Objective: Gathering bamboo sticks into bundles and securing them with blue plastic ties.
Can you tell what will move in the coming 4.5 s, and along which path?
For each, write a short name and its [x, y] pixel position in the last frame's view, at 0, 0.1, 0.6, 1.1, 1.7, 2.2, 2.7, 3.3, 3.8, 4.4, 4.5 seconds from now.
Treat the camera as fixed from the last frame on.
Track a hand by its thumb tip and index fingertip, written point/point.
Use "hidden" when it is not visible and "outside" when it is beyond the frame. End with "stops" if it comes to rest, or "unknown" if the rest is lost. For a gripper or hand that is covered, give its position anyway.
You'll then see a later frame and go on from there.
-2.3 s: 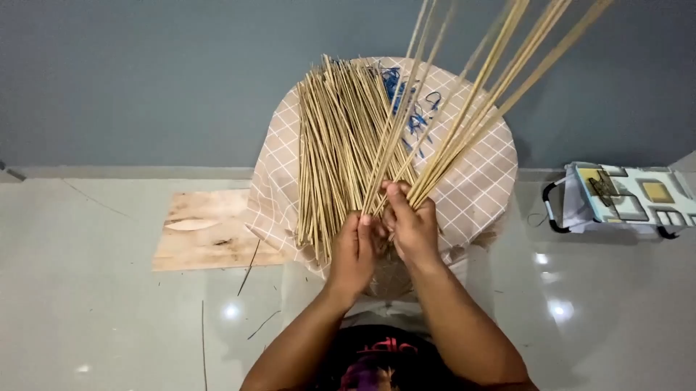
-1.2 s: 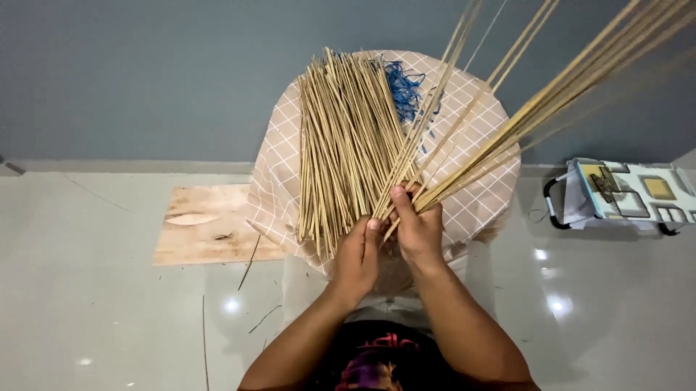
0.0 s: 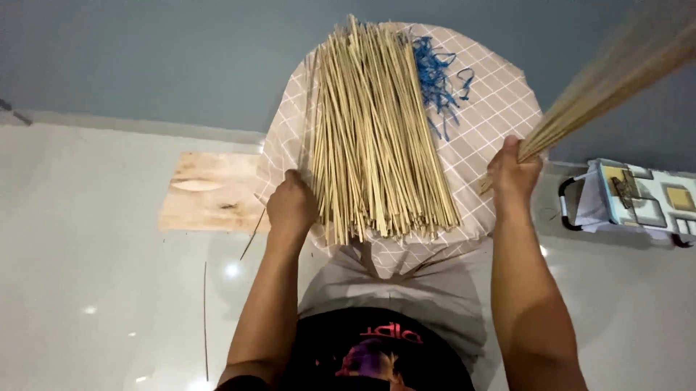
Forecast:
bundle of bamboo sticks: [582, 103] [574, 107] [557, 101] [351, 105] [257, 135] [243, 184] [228, 205] [250, 167] [228, 139] [214, 161] [213, 175]
left hand: [301, 190]/[297, 183] [304, 190]/[299, 182] [307, 171]/[302, 168] [425, 215]/[414, 152] [319, 167]/[351, 187] [321, 185]/[343, 225] [281, 203]/[310, 239] [326, 203]/[325, 228] [325, 187]/[330, 225] [335, 228]/[328, 234] [331, 208]/[323, 234]
right hand: [518, 135]/[505, 159] [519, 136]/[507, 158] [510, 139]/[494, 162] [406, 220]/[400, 189] [385, 233]/[389, 234] [456, 220]/[436, 182] [346, 256]/[364, 222] [361, 265]/[366, 266] [364, 262]/[367, 266] [370, 258]/[383, 278] [372, 262]/[382, 275]

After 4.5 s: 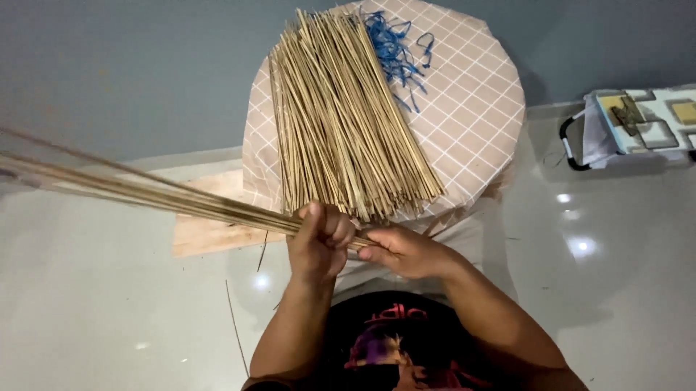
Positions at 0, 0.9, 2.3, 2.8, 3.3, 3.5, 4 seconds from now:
bundle of bamboo sticks: [190, 202] [215, 178] [339, 178] [331, 234] [325, 265] [317, 268] [324, 263]
blue plastic tie: [426, 47] [426, 47] [446, 40] [424, 177] [396, 233] [395, 237] [423, 270]
left hand: [312, 208]/[312, 233] [310, 236]/[342, 223] [339, 181]/[339, 206] [408, 220]/[396, 230] [411, 238]/[417, 201] [411, 230]/[421, 191] [419, 260]/[418, 249]
right hand: [364, 251]/[379, 261] [370, 249]/[380, 268] [452, 60]/[450, 54] [424, 186]/[425, 173] [421, 226]/[433, 198] [421, 226]/[430, 198] [466, 236]/[440, 226]

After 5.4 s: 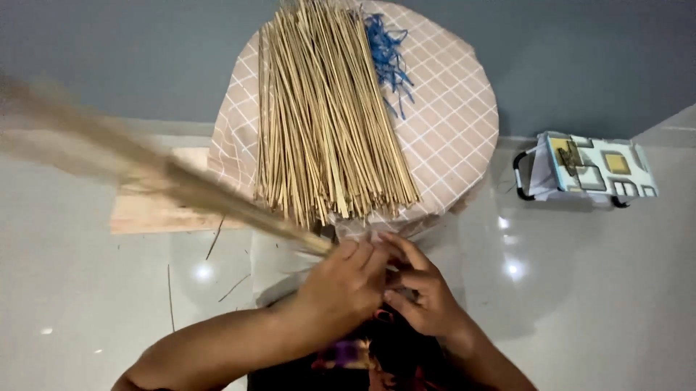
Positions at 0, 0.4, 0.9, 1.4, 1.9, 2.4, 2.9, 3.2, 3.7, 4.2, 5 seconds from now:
bundle of bamboo sticks: [207, 195] [336, 126] [409, 127] [431, 168] [417, 171] [417, 172] [417, 185] [419, 176] [420, 179] [428, 185] [602, 179]
blue plastic tie: hidden [416, 264] [432, 244] [440, 221] [419, 230] [424, 229] [424, 257] [421, 247] [422, 234] [437, 241] [496, 201]
left hand: [373, 280]/[375, 266] [403, 276]/[421, 249] [413, 266]/[441, 229] [433, 234]/[435, 200] [412, 227]/[418, 221] [419, 233]/[421, 228] [412, 252]/[398, 234] [413, 250]/[415, 243] [406, 234]/[412, 232] [417, 237]/[421, 236] [412, 257]/[415, 248]
right hand: [383, 298]/[380, 295] [402, 278]/[403, 277] [434, 255]/[428, 253] [481, 271]/[435, 226] [421, 230]/[430, 220] [417, 237]/[419, 224] [422, 254]/[419, 251] [425, 246]/[418, 239] [450, 241]/[441, 240] [460, 247]/[461, 250] [481, 209]/[505, 187]

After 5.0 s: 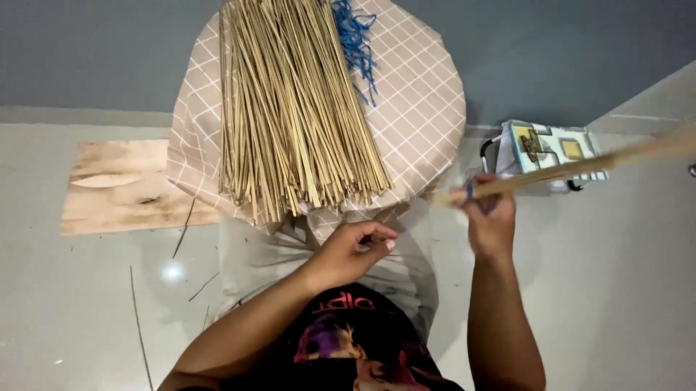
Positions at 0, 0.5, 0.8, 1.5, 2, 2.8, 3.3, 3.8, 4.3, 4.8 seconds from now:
bundle of bamboo sticks: [565, 171] [538, 97] [447, 71] [437, 90] [432, 84] [434, 83] [439, 85] [446, 93] [447, 100] [439, 98]
blue plastic tie: [470, 192] [427, 146] [412, 138] [429, 146] [424, 142] [427, 144] [432, 146] [442, 154] [444, 162] [435, 156]
bundle of bamboo sticks: hidden hidden hidden hidden [238, 111] [221, 104] [214, 85] [220, 71] [189, 46] [234, 43]
left hand: [392, 249]/[395, 240] [386, 246]/[391, 239] [387, 249]/[391, 241] [223, 147]/[218, 148] [236, 156]/[227, 155] [225, 160]/[228, 166] [215, 158]/[209, 161] [223, 155]/[207, 147] [184, 138]/[169, 119] [222, 115]/[215, 118]
right hand: [456, 200]/[479, 179] [433, 154]/[442, 137] [421, 149]/[427, 137] [435, 153]/[445, 147] [431, 151]/[442, 139] [429, 153]/[438, 141] [428, 155]/[439, 143] stops

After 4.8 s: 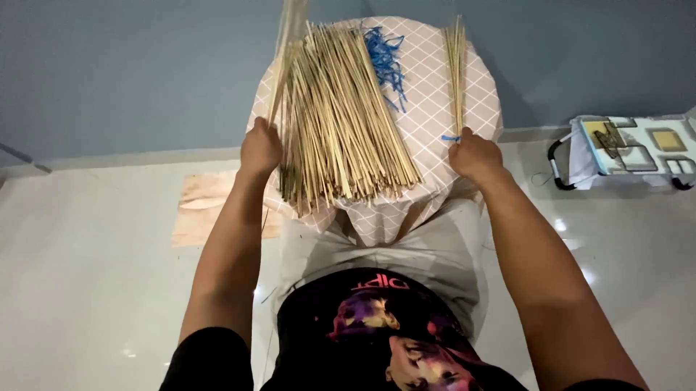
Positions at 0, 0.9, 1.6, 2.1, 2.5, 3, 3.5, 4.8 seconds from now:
bundle of bamboo sticks: [457, 90] [454, 88] [431, 95] stops
blue plastic tie: [452, 139] [448, 138] [427, 139] stops
bundle of bamboo sticks: [281, 71] [272, 74] [332, 98] [371, 113] [389, 114] [372, 119] [381, 120] [429, 129]
left hand: [273, 128]/[268, 132] [272, 122]/[273, 129] [321, 167]/[340, 178] [364, 190]/[372, 209] [371, 198]/[372, 216] [366, 197]/[367, 214] [364, 196]/[371, 217] [373, 202]/[378, 224]
right hand: [455, 147]/[466, 140] [454, 147]/[464, 140] [415, 159]/[422, 132] [376, 184]/[373, 185] [388, 177]/[388, 175] [409, 170]/[399, 169] [410, 172]/[406, 170] [396, 180]/[394, 185]

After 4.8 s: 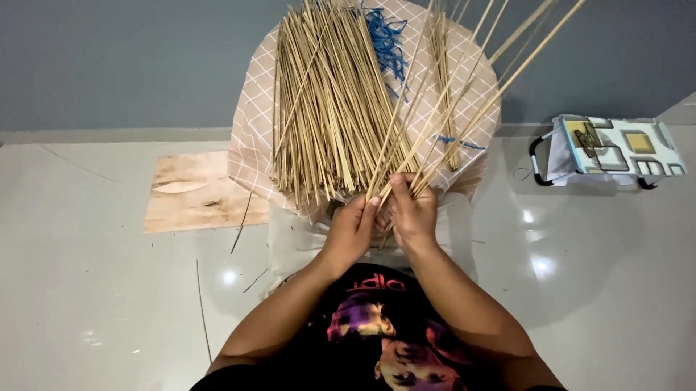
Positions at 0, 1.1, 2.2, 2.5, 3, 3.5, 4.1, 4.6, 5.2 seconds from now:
bundle of bamboo sticks: [435, 125] [464, 140] [475, 129] [472, 125] [475, 119] [518, 75] [281, 118] [234, 136] [235, 141]
left hand: [374, 200]/[379, 223] [381, 204]/[385, 226] [378, 206]/[376, 231] [378, 208]/[378, 234] [388, 216]/[387, 197] [385, 215]/[392, 197] [363, 188]/[333, 127] [310, 153]/[320, 182] [303, 162]/[318, 196]
right hand: [397, 177]/[395, 182] [402, 173]/[401, 177] [400, 177]/[397, 174] [399, 178]/[396, 177] [404, 176]/[397, 182] [490, 69]/[475, 97] [362, 165]/[356, 173] [369, 219]/[372, 218] [362, 226]/[364, 232]

